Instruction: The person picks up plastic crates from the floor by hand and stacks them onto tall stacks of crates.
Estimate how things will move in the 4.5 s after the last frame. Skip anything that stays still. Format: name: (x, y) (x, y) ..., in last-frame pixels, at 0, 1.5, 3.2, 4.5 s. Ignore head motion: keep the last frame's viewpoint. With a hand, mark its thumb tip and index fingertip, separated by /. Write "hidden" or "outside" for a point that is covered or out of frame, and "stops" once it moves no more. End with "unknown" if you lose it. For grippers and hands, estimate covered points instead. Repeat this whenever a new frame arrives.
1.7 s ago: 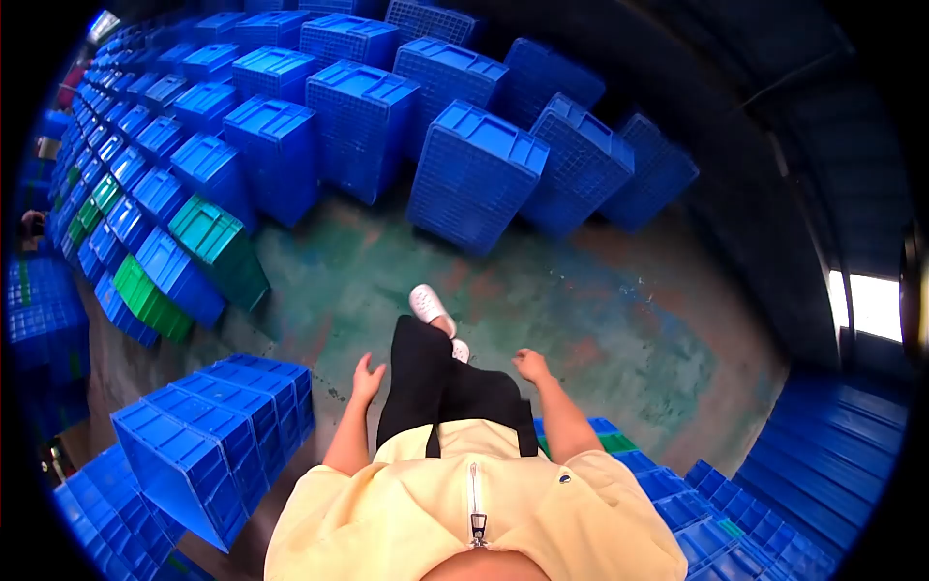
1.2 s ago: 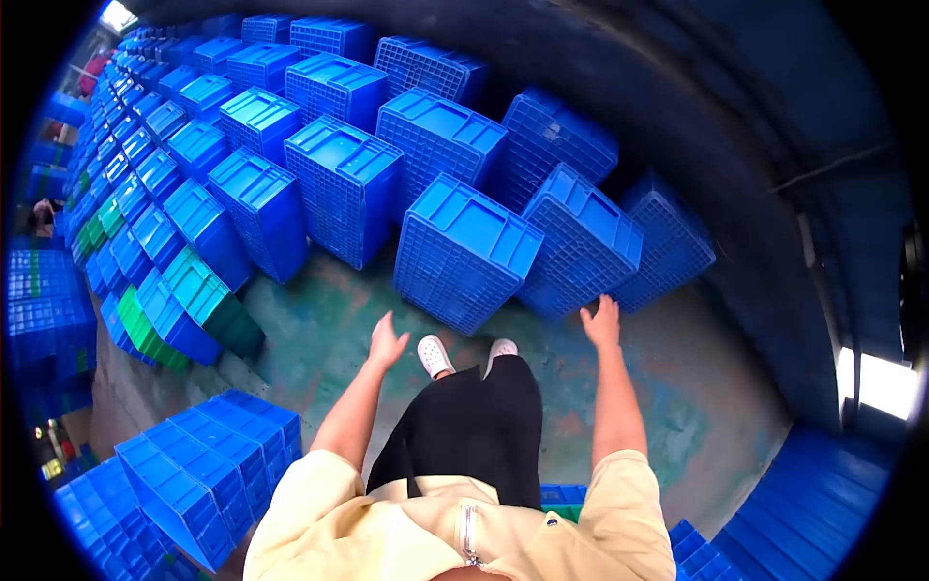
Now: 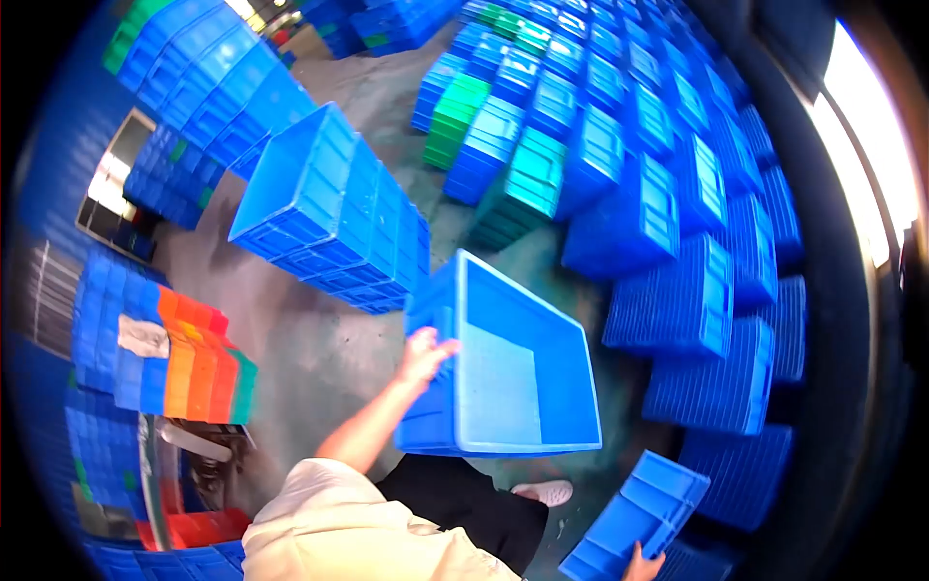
blue plastic crate: (501, 363) (241, 194) (270, 214) (270, 214)
blue plastic crate: (636, 520) (206, 135) (220, 150) (220, 150)
left hand: (456, 344)/(438, 330) (212, 194)/(210, 196) (219, 203)/(225, 204) (697, 518)/(706, 493)
right hand: (639, 546)/(661, 548) (162, 139)/(160, 115) (387, 404)/(394, 404) outside

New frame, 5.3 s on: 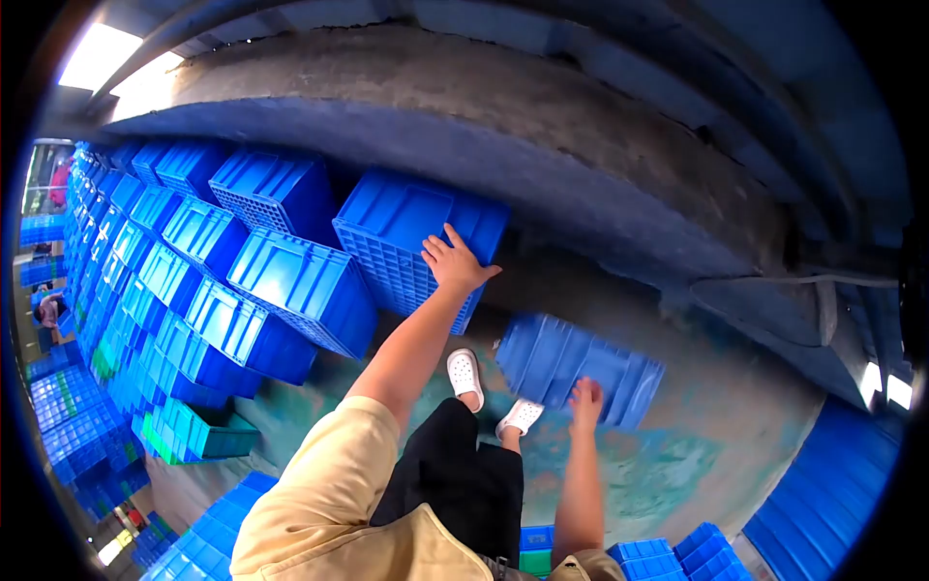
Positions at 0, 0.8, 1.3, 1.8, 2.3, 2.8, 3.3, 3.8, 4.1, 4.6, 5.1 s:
blue plastic crate: (578, 372) (585, 418) (492, 506) outside (186, 567) (130, 575) hidden hidden hidden hidden hidden
blue plastic crate: (418, 247) (446, 318) (276, 537) outside outside outside outside stops
left hand: (492, 269)/(443, 225) (470, 360)/(442, 348) unknown
right hand: (578, 378)/(583, 377) (615, 451)/(612, 453) unknown

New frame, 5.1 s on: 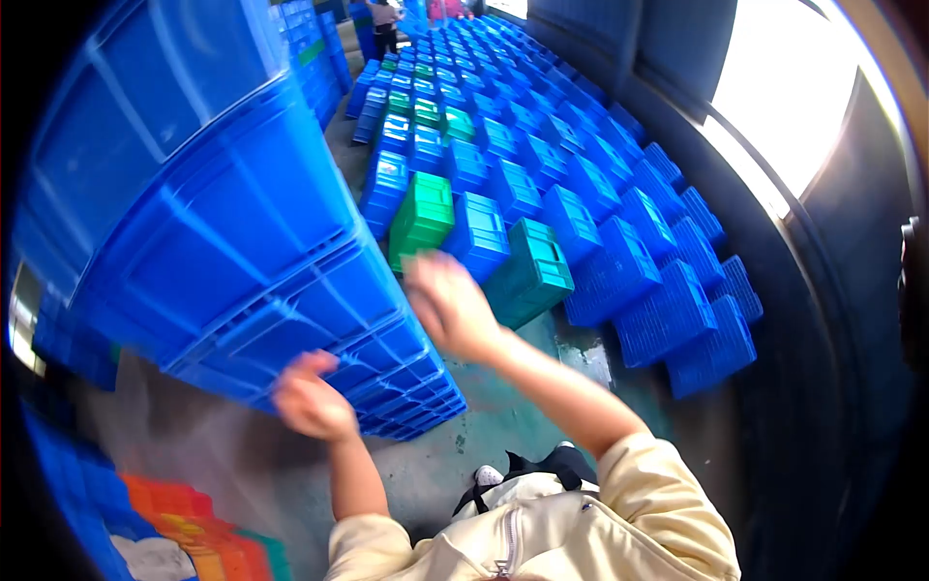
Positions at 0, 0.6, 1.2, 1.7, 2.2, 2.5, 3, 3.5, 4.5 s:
blue plastic crate: (665, 312) (665, 312) (665, 312) (665, 312) (663, 317) (664, 377) (643, 432) (633, 439) (631, 445)
blue plastic crate: (711, 349) (711, 349) (711, 349) (711, 349) (735, 337) (724, 350) (700, 371) (687, 381) (687, 379)
left hand: (303, 394)/(298, 370) (507, 475)/(506, 477) (694, 375)/(687, 351) (720, 322)/(713, 295) (716, 329)/(717, 305) (719, 382)/(717, 355) (707, 421)/(691, 404) (697, 428)/(682, 416) (664, 384)/(652, 378)
right hand: (417, 308)/(414, 269) (716, 510)/(713, 516) (738, 392)/(738, 394) (757, 368)/(753, 380) (751, 361)/(745, 364) (741, 379)/(735, 381) (733, 398)/(727, 397) (717, 414)/(713, 411) (702, 424)/(697, 428)

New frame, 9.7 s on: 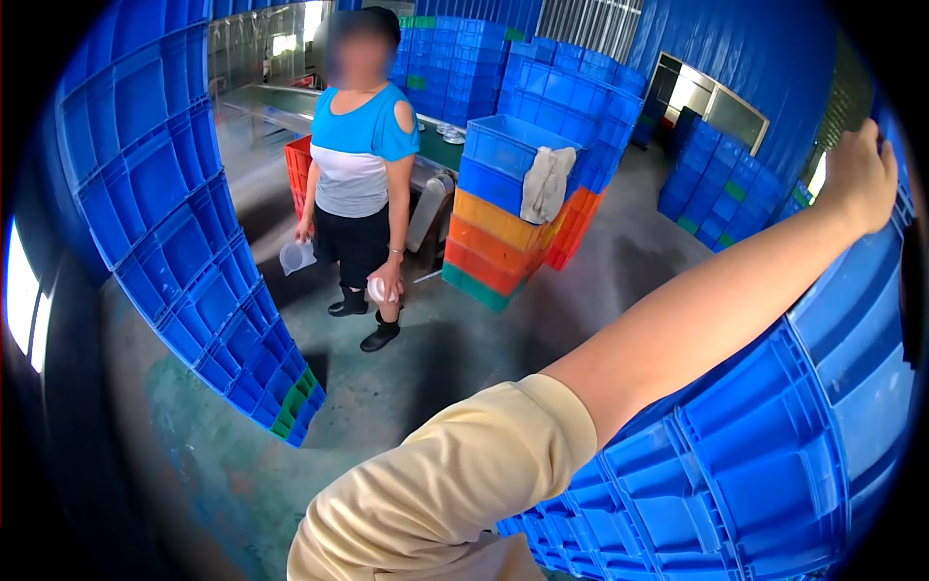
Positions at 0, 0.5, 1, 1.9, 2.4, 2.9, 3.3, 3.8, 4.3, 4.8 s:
blue plastic crate: hidden hidden hidden hidden hidden hidden hidden (551, 503) (569, 491) (550, 494)
blue plastic crate: (602, 508) (602, 508) (602, 508) hidden hidden hidden hidden (585, 493) (607, 470) (576, 458)
blue plastic crate: (755, 450) (755, 450) (755, 450) (755, 450) (755, 450) (755, 450) (755, 450) (749, 430) (746, 397) (721, 320)
blue plastic crate: (660, 494) (660, 494) (660, 494) (660, 494) (660, 494) (660, 494) (660, 494) (648, 491) (661, 466) (626, 413)
blue plastic crate: (864, 363) (866, 320) (876, 315) (876, 315) (876, 315) (876, 315) (876, 315) (819, 401) (867, 411) hidden
tall stack of blue crates: (726, 465) (726, 465) (726, 465) (726, 465) (726, 465) (726, 465) (726, 465) (651, 488) (676, 496) (648, 490)
left hand: (876, 143)/(869, 145) (841, 162)/(819, 143) (761, 314)/(756, 307) (754, 316)/(750, 302) (752, 322)/(744, 299) (748, 323)/(741, 300) (751, 326)/(745, 304) (731, 286)/(717, 303) (689, 307)/(687, 295) (649, 317)/(634, 296)

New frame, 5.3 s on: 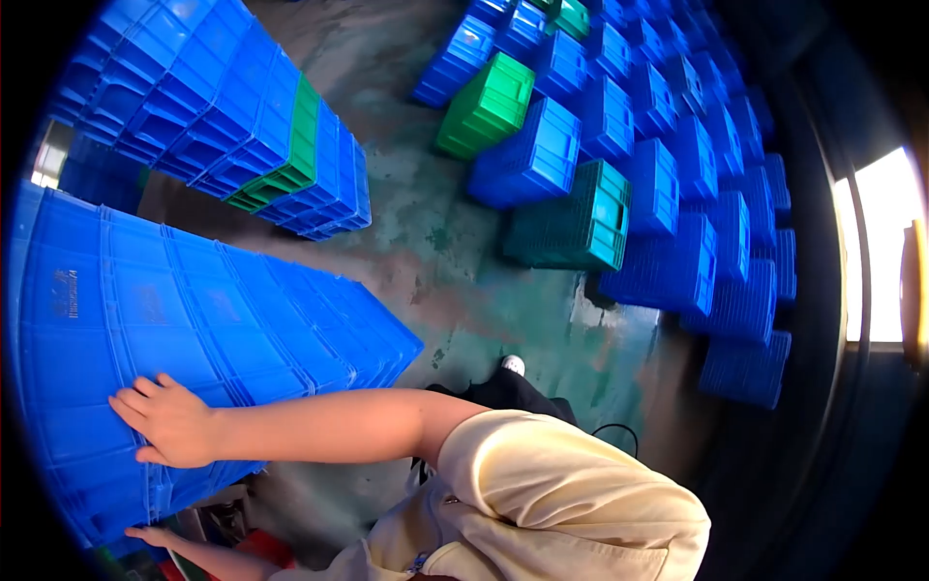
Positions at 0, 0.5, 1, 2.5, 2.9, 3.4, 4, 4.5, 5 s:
tall stack of blue crates: (196, 356) (217, 370) (217, 370) hidden hidden hidden hidden hidden hidden
blue plastic crate: (453, 62) (453, 62) (453, 62) (416, 57) (392, 59) (408, 58) stops
bright green plastic crate: (486, 107) (486, 107) (486, 107) (437, 81) (432, 54) (401, 22) (372, 67) (372, 67) (380, 39)
left hand: (126, 530)/(128, 514) (331, 372)/(342, 377) (343, 205)/(346, 209) (422, 33)/(412, 29) (370, 43)/(367, 47) (379, 27)/(387, 34) (372, 84)/(374, 89) (370, 89)/(373, 91) (393, 63)/(379, 54)
right hand: (154, 459)/(123, 401) (564, 323)/(567, 321) (524, 251)/(528, 251) (436, 66)/(450, 70) (429, 42)/(441, 45) (385, 26)/(387, 23) (402, 65)/(408, 66) (400, 64)/(405, 67) (418, 86)/(423, 90)

